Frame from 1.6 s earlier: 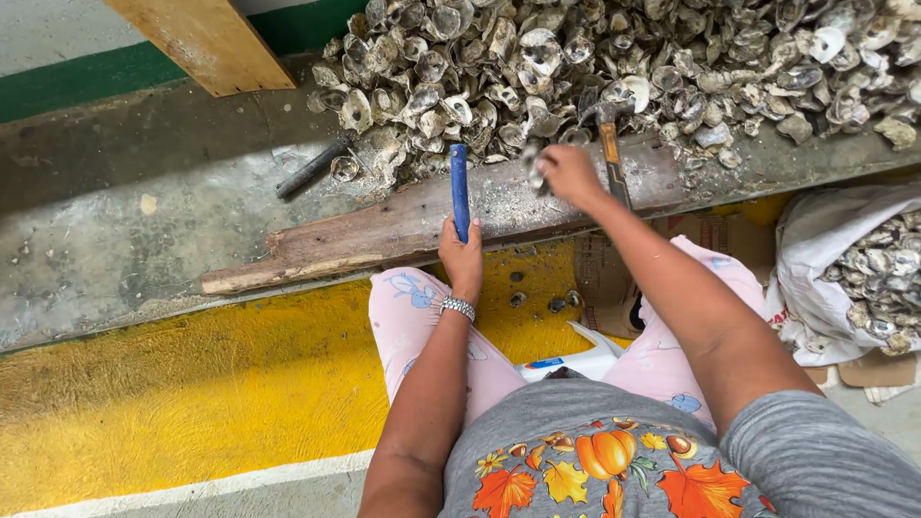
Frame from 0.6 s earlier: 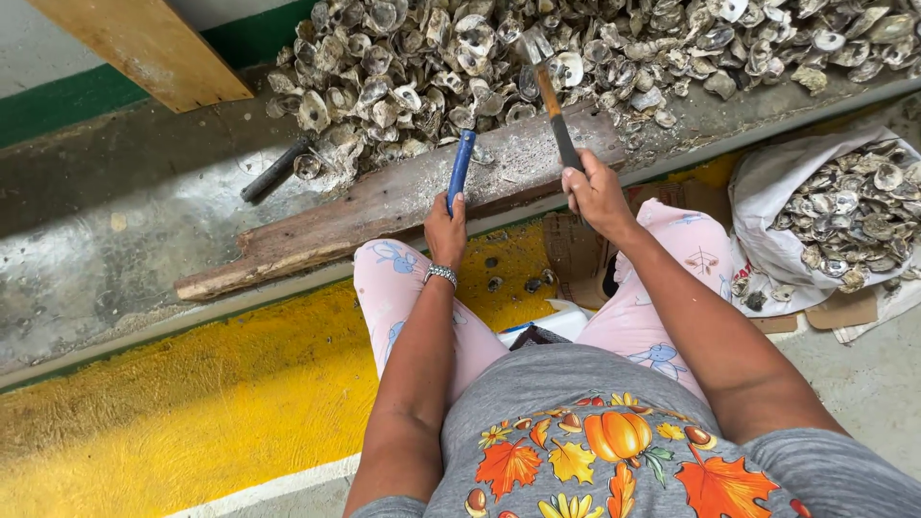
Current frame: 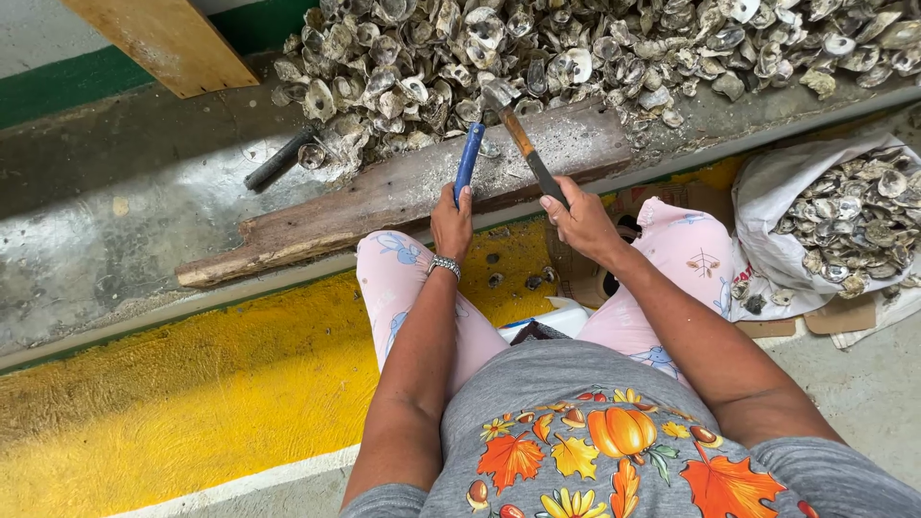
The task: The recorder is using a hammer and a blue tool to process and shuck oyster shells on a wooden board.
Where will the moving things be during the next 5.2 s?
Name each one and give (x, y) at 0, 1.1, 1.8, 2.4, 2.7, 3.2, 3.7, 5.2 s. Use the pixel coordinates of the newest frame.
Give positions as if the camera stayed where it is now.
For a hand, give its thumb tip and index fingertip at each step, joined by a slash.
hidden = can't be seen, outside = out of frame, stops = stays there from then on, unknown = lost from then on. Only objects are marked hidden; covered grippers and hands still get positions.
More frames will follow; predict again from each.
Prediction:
blue punch tool: (468, 163) (467, 160) (500, 169) (494, 162) (487, 163) (524, 189) (556, 211) (444, 175)
orange and black claw hammer: (527, 148) (538, 141) (576, 127) stops
gray oyster shell: (489, 148) (489, 148) (528, 151) (534, 146) (646, 116) hidden hidden hidden
left hand: (466, 185)/(457, 186) (468, 186)/(457, 189) (485, 197)/(473, 186) (482, 191)/(472, 182) (478, 190)/(466, 184) (504, 211)/(490, 197) (513, 224)/(515, 201) (444, 201)/(440, 209)
right hand: (544, 199)/(544, 184) (545, 179)/(553, 180) (527, 156)/(529, 172) (536, 158)/(536, 170) (646, 132)/(640, 135) (679, 143)/(675, 138) (587, 161)/(582, 161) (563, 173)/(563, 167)

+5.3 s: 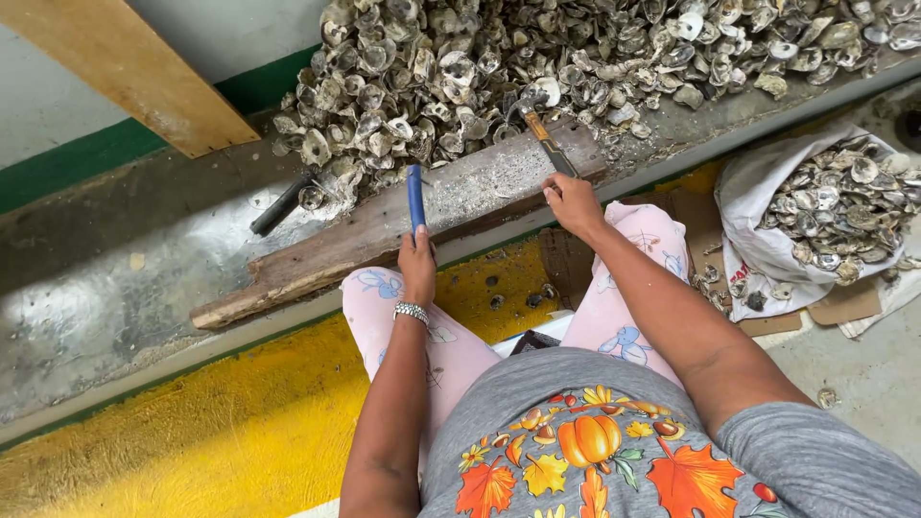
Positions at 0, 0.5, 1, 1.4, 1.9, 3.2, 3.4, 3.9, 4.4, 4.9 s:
white oyster shell with a hole: (544, 91) (544, 91) (552, 92) (559, 99) (688, 200) hidden hidden hidden hidden hidden
right hand: (547, 192)/(546, 186) (565, 102)/(559, 85) (561, 93)/(563, 81) (566, 104)/(563, 110) (699, 201)/(709, 196) (595, 101)/(622, 72) (593, 87)/(611, 70) (626, 96)/(636, 99) (589, 125)/(610, 111) (623, 90)/(615, 85)

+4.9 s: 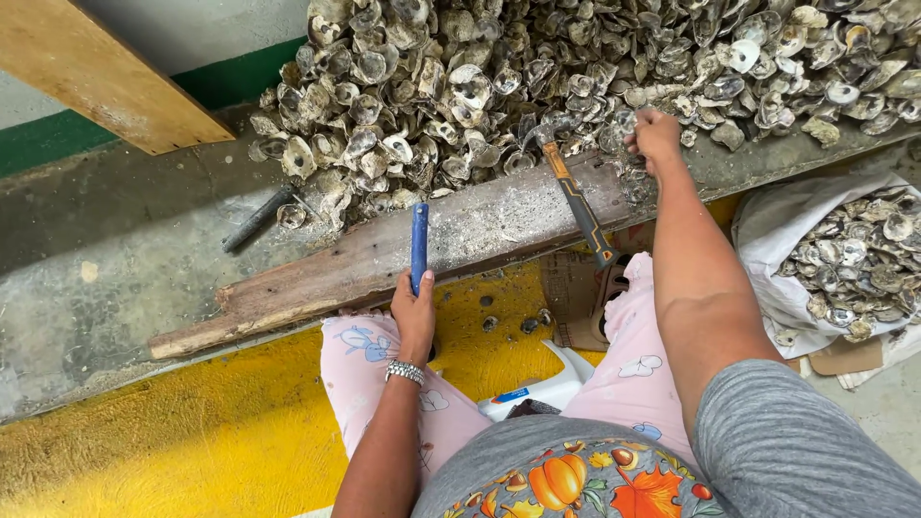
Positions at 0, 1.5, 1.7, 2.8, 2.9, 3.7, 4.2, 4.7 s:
blue punch tool: (419, 245) (466, 239) (466, 237) (472, 240) (472, 241) (472, 240) (471, 234) (492, 244)
orange and black claw hammer: (571, 191) (544, 220) (539, 234) (538, 226) (536, 226) (531, 231) (552, 180) (555, 183)
small gray oyster shell: (620, 131) (484, 243) (484, 243) (484, 243) (484, 243) (484, 243) (484, 243) (515, 232)
left hand: (428, 272)/(423, 273) (460, 263)/(458, 263) (458, 263)/(458, 264) (463, 265)/(462, 266) (464, 267)/(460, 265) (462, 268)/(457, 265) (458, 262)/(461, 268) (477, 272)/(472, 261)
right hand: (639, 122)/(631, 114) (555, 284)/(557, 251) (549, 293)/(550, 262) (549, 293)/(553, 262) (548, 294)/(552, 263) (549, 294)/(555, 281) (564, 227)/(581, 199) (518, 229)/(508, 232)

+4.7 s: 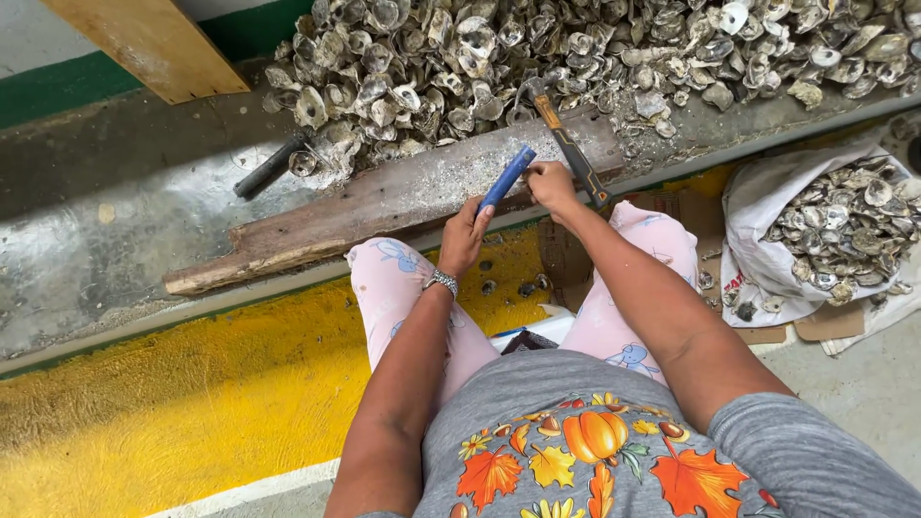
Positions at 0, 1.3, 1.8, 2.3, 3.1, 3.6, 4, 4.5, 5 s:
blue punch tool: (505, 180) (461, 169) (431, 172) (431, 165) (450, 156) (469, 172) stops
orange and black claw hammer: (564, 141) (564, 141) (564, 141) (564, 141) (564, 141) (558, 131) (564, 115) (525, 179) (523, 176)
small pale oyster shell: hidden hidden hidden hidden (499, 142) (490, 160) stops
left hand: (491, 205)/(486, 199) (455, 197)/(456, 200) (448, 198)/(438, 202) (450, 190)/(443, 196) (449, 181)/(448, 188) (463, 195)/(463, 202) (470, 197)/(465, 206) stops
right hand: (528, 176)/(518, 179) (715, 153)/(708, 148) (614, 134)/(608, 143) (595, 46)/(599, 22) (505, 144)/(506, 135) (569, 181)/(590, 157) (566, 173)/(572, 168) (551, 224)/(555, 215) (548, 229)/(555, 225)

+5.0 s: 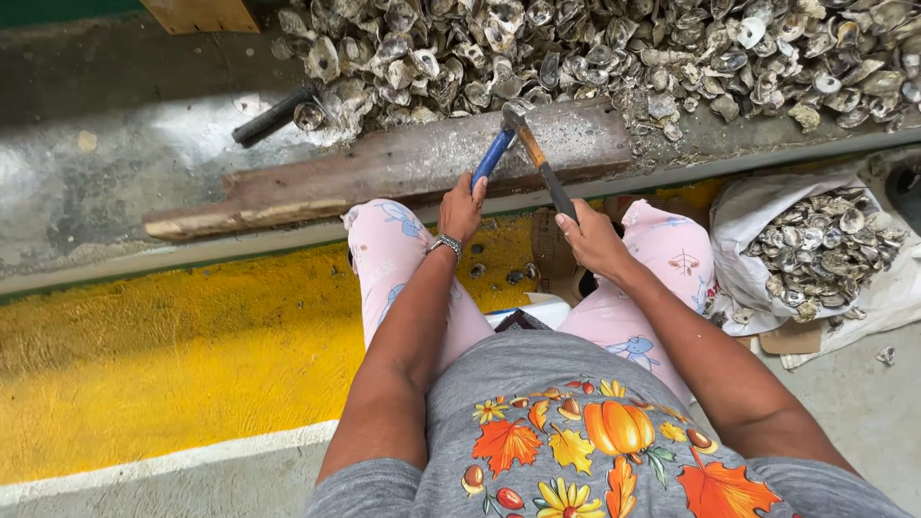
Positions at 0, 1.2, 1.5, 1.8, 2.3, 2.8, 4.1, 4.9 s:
blue punch tool: (492, 155) (519, 175) (519, 170) (487, 149) (488, 153) (479, 147) (480, 138) (488, 149)
orange and black claw hammer: (541, 163) (583, 124) stops
small pale oyster shell: (511, 144) (551, 148) (556, 155) (539, 157) (819, 129) hidden hidden hidden
round gray oyster shell: hidden hidden hidden hidden hidden hidden (622, 48) (524, 138)
left hand: (484, 179)/(473, 190) (506, 193)/(492, 191) (505, 191)/(492, 187) (484, 170)/(472, 175) (484, 174)/(472, 183) (477, 169)/(465, 180) (478, 159)/(468, 174) (478, 168)/(473, 175)
right hand: (560, 218)/(566, 216) (551, 149)/(545, 150) (548, 159)/(550, 148) (546, 160)/(548, 154) (780, 142)/(789, 139) (625, 147)/(622, 144) (615, 68)/(621, 54) (583, 169)/(603, 143)

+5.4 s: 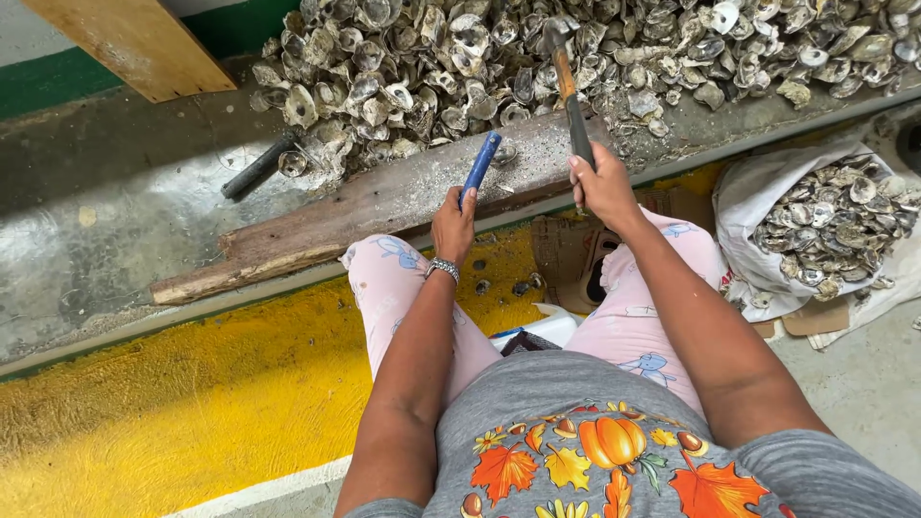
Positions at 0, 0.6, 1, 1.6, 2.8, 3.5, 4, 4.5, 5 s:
blue punch tool: (479, 167) (478, 165) (483, 169) (479, 169) (494, 168) (458, 157) (458, 154) (448, 148) (456, 145)
orange and black claw hammer: (573, 108) (537, 175) (541, 170) (554, 145) (574, 132) stops
round gray oyster shell: (502, 155) (502, 155) (502, 155) (502, 155) (530, 149) hidden hidden hidden hidden
rough gray oyster shell: hidden hidden hidden hidden hidden (708, 97) (708, 97) (708, 91) (625, 91)
left hand: (472, 189)/(465, 195) (473, 191)/(463, 192) (475, 193)/(464, 193) (473, 194)/(464, 200) (475, 192)/(474, 190) (450, 188)/(451, 192) (449, 182)/(448, 188) (441, 173)/(441, 182) (449, 171)/(449, 182)
right hand: (572, 161)/(572, 161) (558, 223)/(562, 210) (561, 224)/(568, 210) (564, 200)/(571, 196) (539, 144)/(533, 144) (819, 158)/(807, 156) (689, 145)/(684, 142) (695, 114)/(730, 82) (645, 85)/(647, 75)

